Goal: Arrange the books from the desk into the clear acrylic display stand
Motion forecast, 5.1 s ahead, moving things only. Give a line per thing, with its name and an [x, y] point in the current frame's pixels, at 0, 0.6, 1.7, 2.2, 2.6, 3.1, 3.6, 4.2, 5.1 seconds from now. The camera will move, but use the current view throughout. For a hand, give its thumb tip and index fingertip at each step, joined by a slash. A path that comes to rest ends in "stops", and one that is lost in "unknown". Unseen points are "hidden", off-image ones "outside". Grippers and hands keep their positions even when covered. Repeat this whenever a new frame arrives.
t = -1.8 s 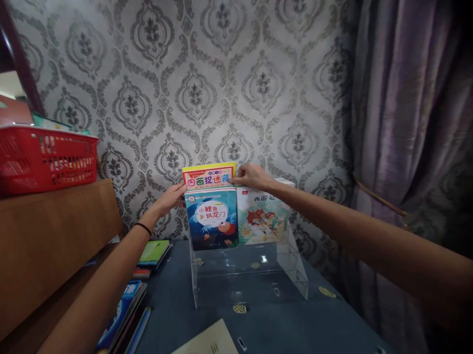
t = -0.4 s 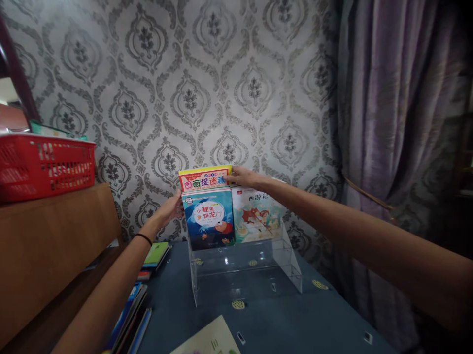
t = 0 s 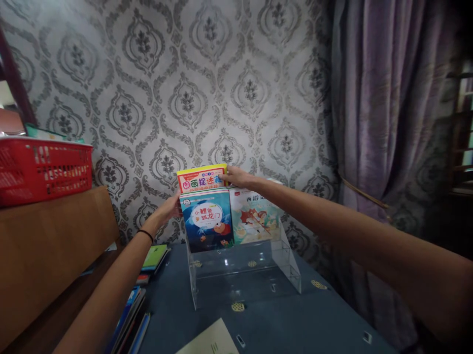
right hand: [215, 179]/[217, 178] [211, 174]/[214, 176] [216, 168]/[216, 175] [217, 169]/[216, 170] [217, 169]/[218, 172] [217, 170]/[219, 173] [251, 167]/[249, 170] [269, 192]/[261, 186] [263, 194]/[260, 182]

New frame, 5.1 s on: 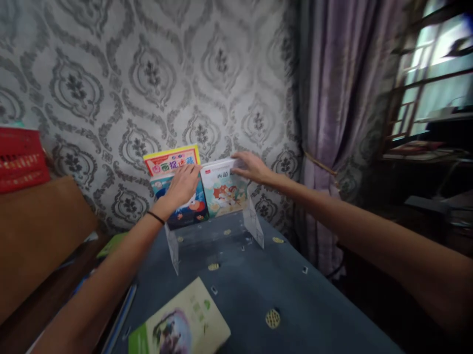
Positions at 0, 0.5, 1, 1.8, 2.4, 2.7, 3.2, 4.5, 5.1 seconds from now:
lime green thin book: [112, 246] [112, 246] [112, 246] [118, 232] [107, 214] [118, 245] [117, 249] stops
left hand: [198, 177]/[204, 170] [176, 277]/[182, 276] [138, 254]/[139, 254] [129, 231]/[128, 234] [106, 201]/[102, 203] [137, 237]/[138, 235] [155, 246]/[156, 249] [189, 174]/[199, 167] [189, 173]/[198, 167]
right hand: [232, 169]/[230, 159] [237, 188]/[236, 172] [192, 314]/[183, 318] [194, 311]/[186, 314] [194, 311]/[186, 315] [194, 311]/[184, 315] [205, 299]/[195, 297] [230, 172]/[223, 169] [226, 172]/[221, 163]

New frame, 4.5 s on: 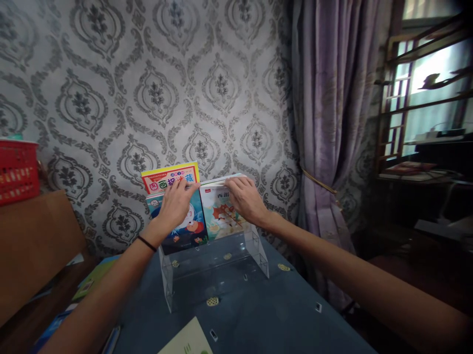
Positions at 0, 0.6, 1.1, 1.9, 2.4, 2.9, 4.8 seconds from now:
cream and green Three Kingdoms book: [187, 343] [187, 343] [187, 343] outside outside outside outside
left hand: [188, 193]/[199, 186] [188, 192]/[197, 185] [184, 197]/[195, 186] outside outside outside unknown
right hand: [230, 192]/[223, 188] [226, 192]/[221, 181] [219, 195]/[220, 183] [214, 252]/[206, 236] outside/[198, 329] outside outside/[223, 347]

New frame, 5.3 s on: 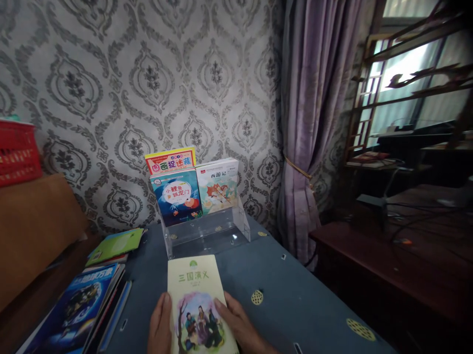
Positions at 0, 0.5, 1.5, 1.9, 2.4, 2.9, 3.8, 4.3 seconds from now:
cream and green Three Kingdoms book: [198, 315] [192, 305] [187, 286] [187, 296] [190, 295] [190, 296] [182, 325] [181, 330]
left hand: [168, 296]/[167, 294] [159, 257]/[162, 265] [169, 293]/[175, 285] [170, 299]/[166, 287] [218, 327]/[215, 293] [190, 336]/[187, 302] [150, 302]/[169, 313] [155, 316]/[156, 304]
right hand: [215, 298]/[203, 292] [208, 284]/[196, 283] [197, 284]/[194, 276] [197, 292]/[193, 278] [206, 271]/[187, 286] [199, 289]/[195, 277] [190, 267]/[180, 273] unknown

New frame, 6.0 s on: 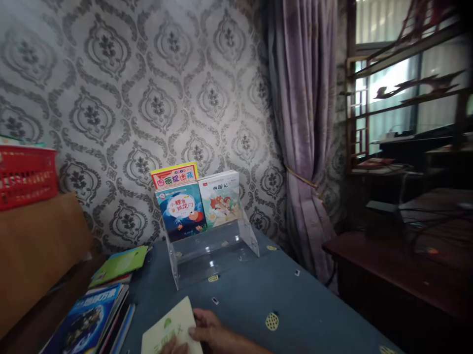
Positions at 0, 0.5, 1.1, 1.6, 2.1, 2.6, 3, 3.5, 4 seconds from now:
cream and green Three Kingdoms book: [171, 335] [177, 341] [186, 345] [201, 315] [226, 235] [225, 165] [220, 144] [214, 155] [215, 164]
right hand: [190, 338]/[179, 324] [195, 305]/[190, 305] [199, 300]/[189, 294] [217, 273]/[205, 270] [244, 209]/[233, 212] [242, 148]/[235, 150] [235, 130]/[231, 130] [224, 138]/[226, 143] unknown

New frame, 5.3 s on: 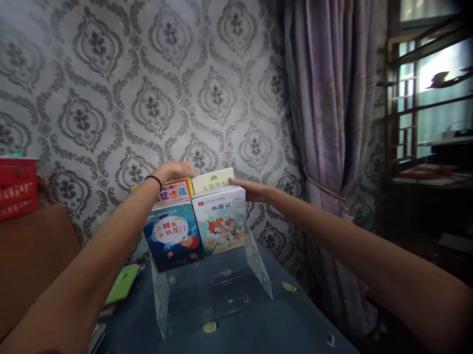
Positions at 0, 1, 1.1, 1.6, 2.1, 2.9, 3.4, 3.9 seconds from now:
left hand: [199, 181]/[192, 183] [201, 187]/[193, 187] [199, 186]/[192, 188] [170, 161]/[167, 171] [120, 184]/[128, 190] [114, 352]/[121, 342] unknown
right hand: [228, 180]/[222, 190] [228, 180]/[220, 188] [228, 180]/[221, 186] [233, 168]/[220, 180] [250, 172]/[237, 181] [271, 277]/[260, 274] outside outside

